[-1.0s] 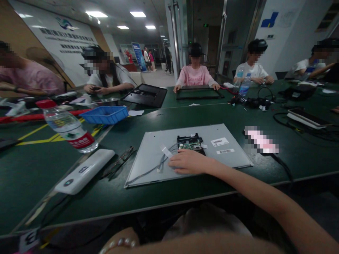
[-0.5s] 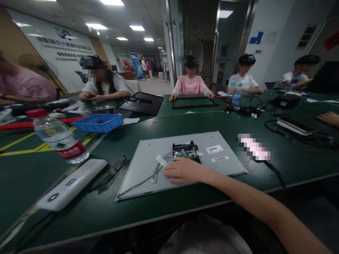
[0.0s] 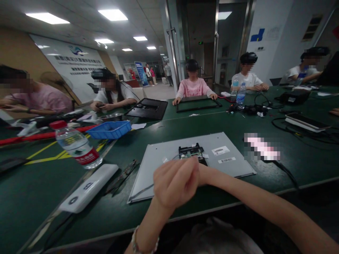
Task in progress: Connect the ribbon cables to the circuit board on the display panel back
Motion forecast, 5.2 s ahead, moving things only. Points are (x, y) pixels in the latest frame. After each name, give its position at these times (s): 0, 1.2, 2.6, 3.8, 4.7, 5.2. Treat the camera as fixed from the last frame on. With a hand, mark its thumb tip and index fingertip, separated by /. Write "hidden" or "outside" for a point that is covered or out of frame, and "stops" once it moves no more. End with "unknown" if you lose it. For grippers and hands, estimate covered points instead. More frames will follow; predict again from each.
white flat ribbon cable: hidden (171, 166) (160, 158) stops
short white ribbon cable: hidden (207, 156) (214, 147) (207, 143) (206, 144) hidden
left hand: (190, 159)/(194, 156) (172, 153)/(169, 154) (187, 158)/(185, 145) stops
right hand: (178, 182)/(173, 178) (210, 156)/(208, 154) (216, 146)/(215, 145) (207, 146)/(204, 143) (205, 144)/(207, 146) (196, 142)/(196, 142)

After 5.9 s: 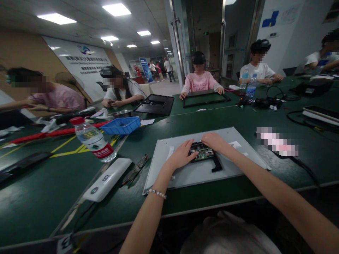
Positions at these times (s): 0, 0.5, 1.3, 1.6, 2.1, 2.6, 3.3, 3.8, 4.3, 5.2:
short white ribbon cable: hidden hidden hidden hidden (223, 145) (226, 147) (216, 150) (216, 151) hidden hidden
right hand: (203, 141)/(204, 143) (203, 140)/(203, 142) (204, 142)/(203, 143) (208, 144)/(204, 140) (224, 148)/(217, 145) (227, 146)/(224, 146) (218, 150)/(215, 148) (216, 153)/(215, 151) (217, 152)/(216, 152) (214, 150)/(213, 151)

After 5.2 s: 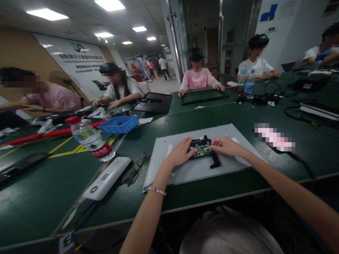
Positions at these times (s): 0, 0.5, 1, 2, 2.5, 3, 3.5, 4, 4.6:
white flat ribbon cable: (169, 150) (170, 152) (171, 155) (178, 160) (180, 162) stops
left hand: (196, 150)/(194, 139) (182, 142)/(179, 135) (171, 147)/(171, 149) (178, 146)/(177, 149) (181, 162)/(181, 158) (181, 160)/(178, 156) stops
right hand: (212, 147)/(212, 148) (214, 142)/(213, 145) (214, 142)/(214, 146) (198, 157)/(191, 152) (185, 180)/(181, 173) (184, 183)/(182, 177) (183, 179)/(183, 177) (184, 177)/(185, 177) (205, 139)/(201, 140)

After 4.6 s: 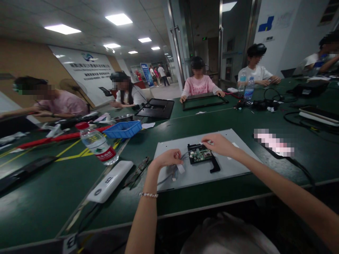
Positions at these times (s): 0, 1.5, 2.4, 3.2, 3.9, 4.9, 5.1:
white flat ribbon cable: (180, 167) (179, 166) (179, 166) (176, 164) (170, 160) (167, 157) (167, 157)
left hand: (182, 163)/(180, 159) (183, 163)/(180, 160) (183, 160)/(180, 158) (169, 154)/(171, 156) (171, 156)/(172, 158) (197, 151)/(195, 146) (197, 151)/(195, 146)
right hand: (205, 144)/(201, 144) (204, 146)/(201, 143) (215, 140)/(213, 141) (213, 140)/(212, 141) (213, 140)/(213, 141) (212, 139)/(212, 140) (207, 139)/(205, 139)

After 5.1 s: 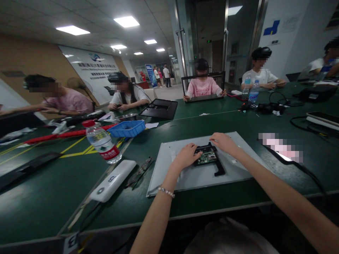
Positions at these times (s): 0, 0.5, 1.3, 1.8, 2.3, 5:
dark-framed eyeglasses: (139, 173) (139, 173) (139, 173) (144, 168) (175, 189) hidden
left hand: (202, 153)/(200, 147) (202, 153)/(200, 148) (195, 150)/(192, 144) (141, 171)/(141, 173) (166, 197)/(162, 209) unknown
right hand: (212, 141)/(210, 141) (206, 146)/(205, 148) (208, 147)/(207, 145) (209, 172)/(201, 170) (206, 206)/(191, 197) unknown

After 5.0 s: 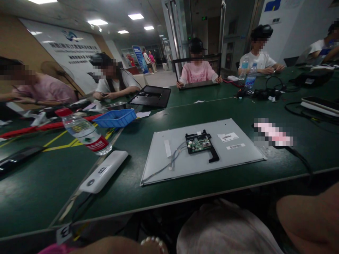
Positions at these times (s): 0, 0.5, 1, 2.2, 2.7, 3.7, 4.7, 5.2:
short white ribbon cable: (199, 133) (199, 133) hidden hidden (210, 128) hidden hidden hidden

